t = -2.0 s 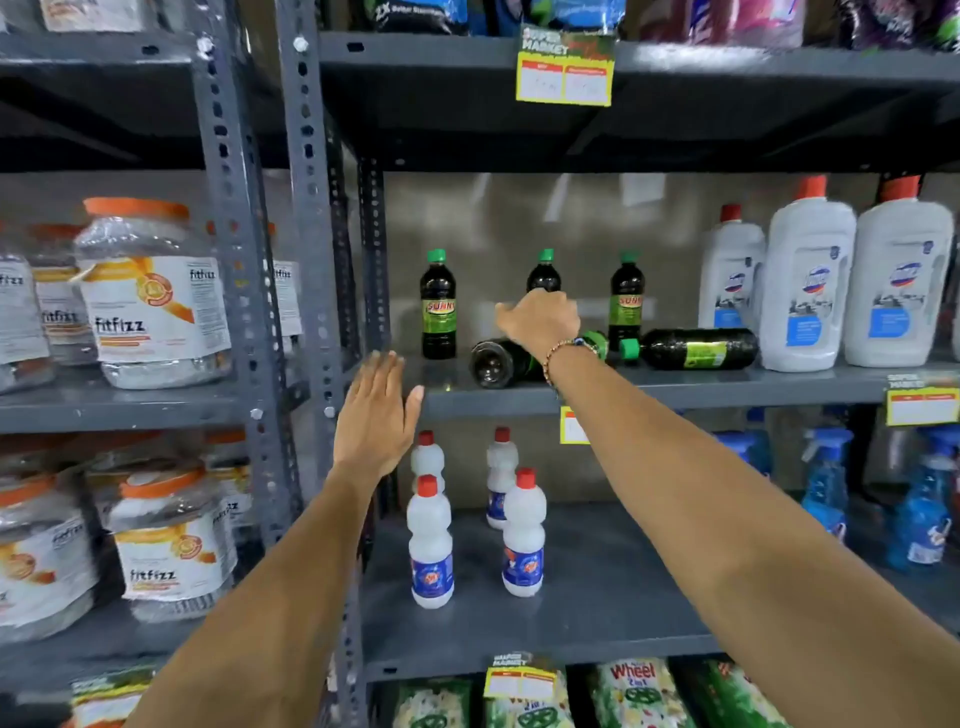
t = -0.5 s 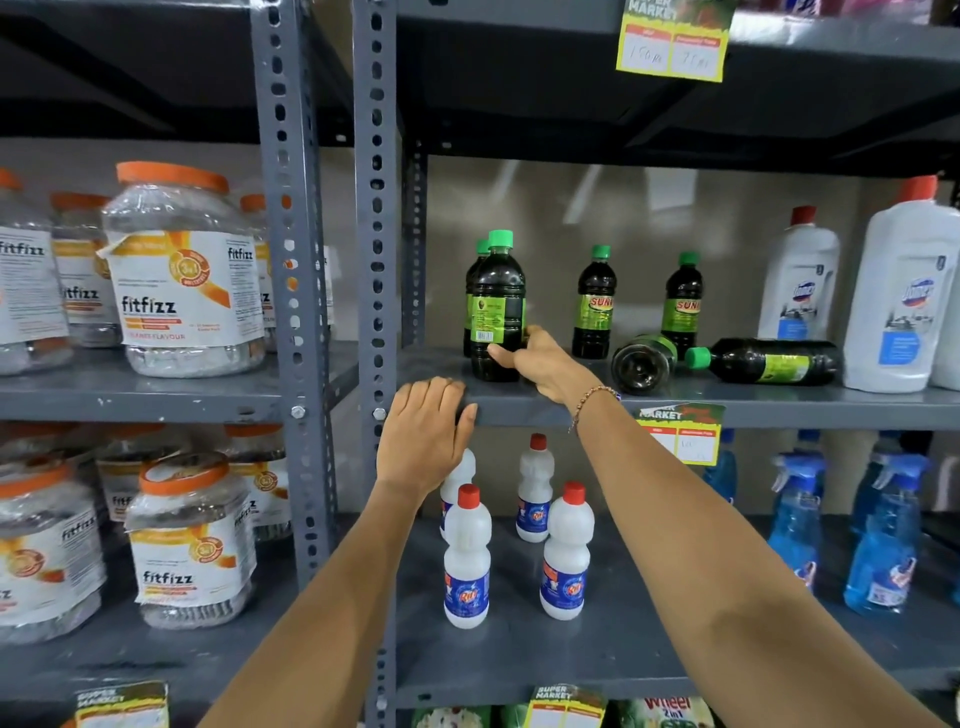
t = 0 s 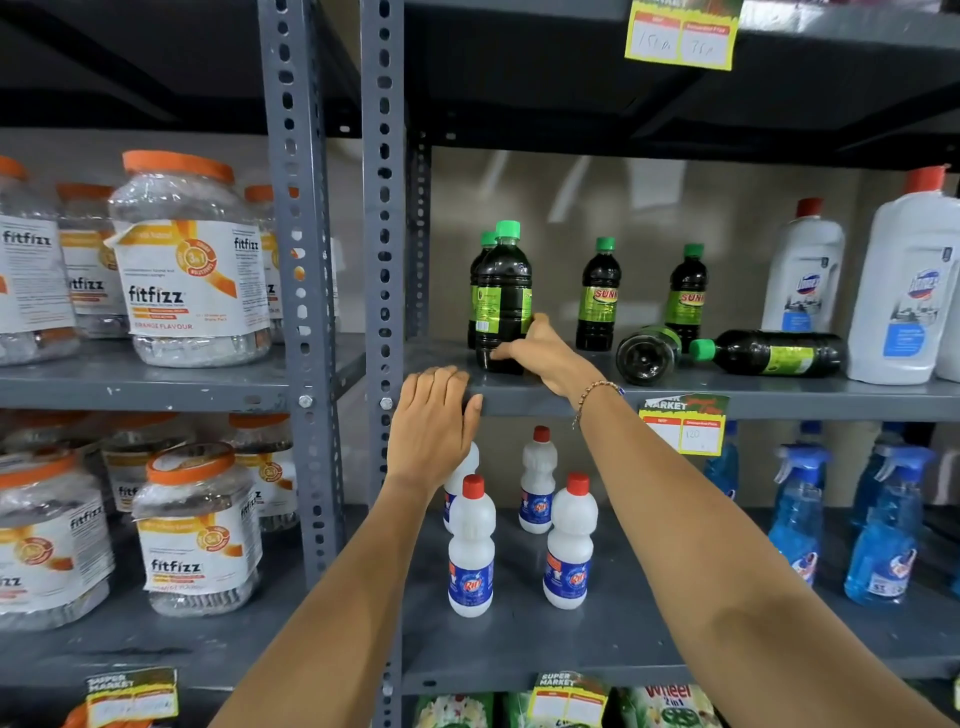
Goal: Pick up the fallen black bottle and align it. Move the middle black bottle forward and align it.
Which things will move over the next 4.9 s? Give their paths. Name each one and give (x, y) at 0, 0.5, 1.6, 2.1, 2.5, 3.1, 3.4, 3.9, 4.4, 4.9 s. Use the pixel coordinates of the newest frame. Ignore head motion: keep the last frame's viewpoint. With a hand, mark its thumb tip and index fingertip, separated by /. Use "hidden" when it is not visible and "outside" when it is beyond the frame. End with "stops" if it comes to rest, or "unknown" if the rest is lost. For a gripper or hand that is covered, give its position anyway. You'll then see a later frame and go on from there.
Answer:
left hand: (472, 392)/(455, 382) (470, 399)/(454, 383) (471, 400)/(454, 383) (471, 399)/(455, 382) (474, 397)/(456, 388) (494, 341)/(477, 342) (496, 346)/(472, 341) (498, 351)/(468, 344) (587, 362)/(568, 367) (601, 391)/(571, 395)
right hand: (487, 357)/(517, 329) (482, 356)/(519, 323) (483, 363)/(508, 334) (480, 361)/(509, 335) (481, 360)/(517, 333) (508, 350)/(517, 334) (513, 353)/(519, 336) (515, 355)/(520, 338) (634, 304)/(651, 303) (637, 335)/(645, 324)

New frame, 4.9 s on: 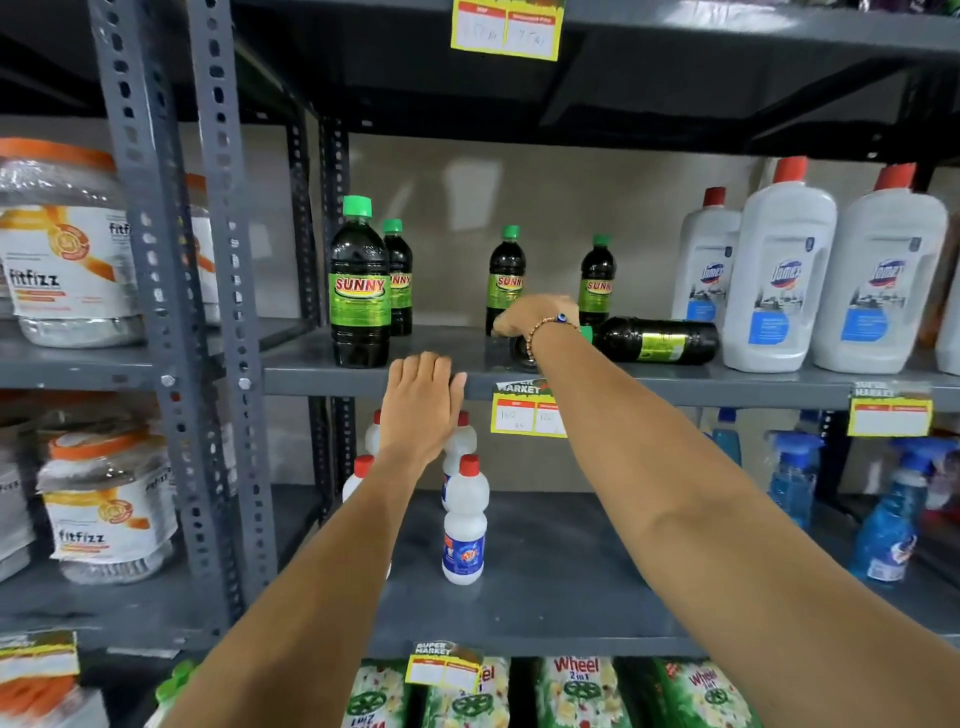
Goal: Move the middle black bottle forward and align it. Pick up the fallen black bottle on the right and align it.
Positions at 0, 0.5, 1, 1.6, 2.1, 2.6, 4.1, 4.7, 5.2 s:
black Sunny bottle with green cap: (533, 345) (521, 289) (519, 290) (514, 290) (515, 289) (516, 289) stops
left hand: (457, 374)/(439, 378) (453, 372)/(437, 382) (454, 374)/(440, 374) (450, 382)/(438, 370) (450, 382)/(437, 370) (451, 383)/(439, 370) (522, 359)/(500, 330) (518, 364)/(494, 337) (587, 363)/(581, 371)
right hand: (504, 320)/(522, 310) (492, 313)/(529, 294) (503, 333)/(539, 304) (491, 336)/(537, 304) (493, 340)/(537, 312) (493, 348)/(531, 320) (527, 348)/(530, 335) (528, 350)/(530, 335) (631, 339)/(621, 328)

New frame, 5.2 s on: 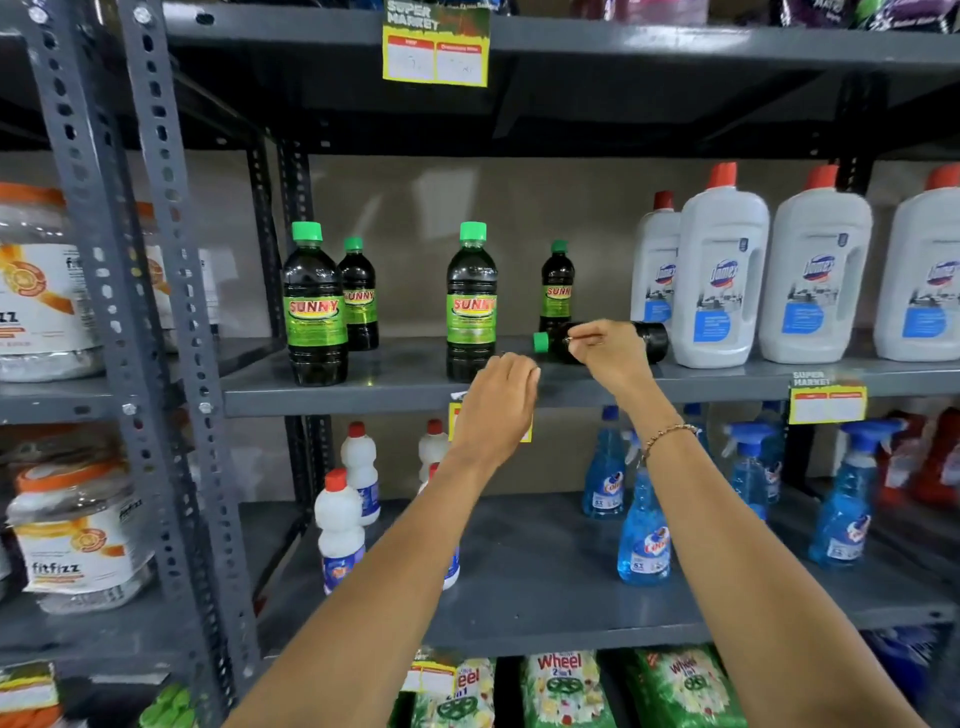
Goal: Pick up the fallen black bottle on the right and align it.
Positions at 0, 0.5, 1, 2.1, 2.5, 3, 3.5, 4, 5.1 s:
black Sunny bottle with green cap: (600, 344) (601, 343) (589, 318) (590, 302) stops
left hand: (532, 371)/(529, 379) (573, 388)/(548, 381) (571, 390)/(547, 385) (572, 391)/(549, 382) (571, 391)/(548, 383) (569, 391)/(549, 379) (570, 391)/(548, 379) (570, 392)/(549, 378) (590, 352)/(572, 337)
right hand: (578, 345)/(570, 335) (602, 367)/(607, 332) (575, 326)/(595, 316) (572, 360)/(597, 326) (569, 358)/(597, 327) (579, 360)/(597, 329) (569, 357)/(598, 329) (571, 362)/(593, 336) (592, 345)/(592, 337)

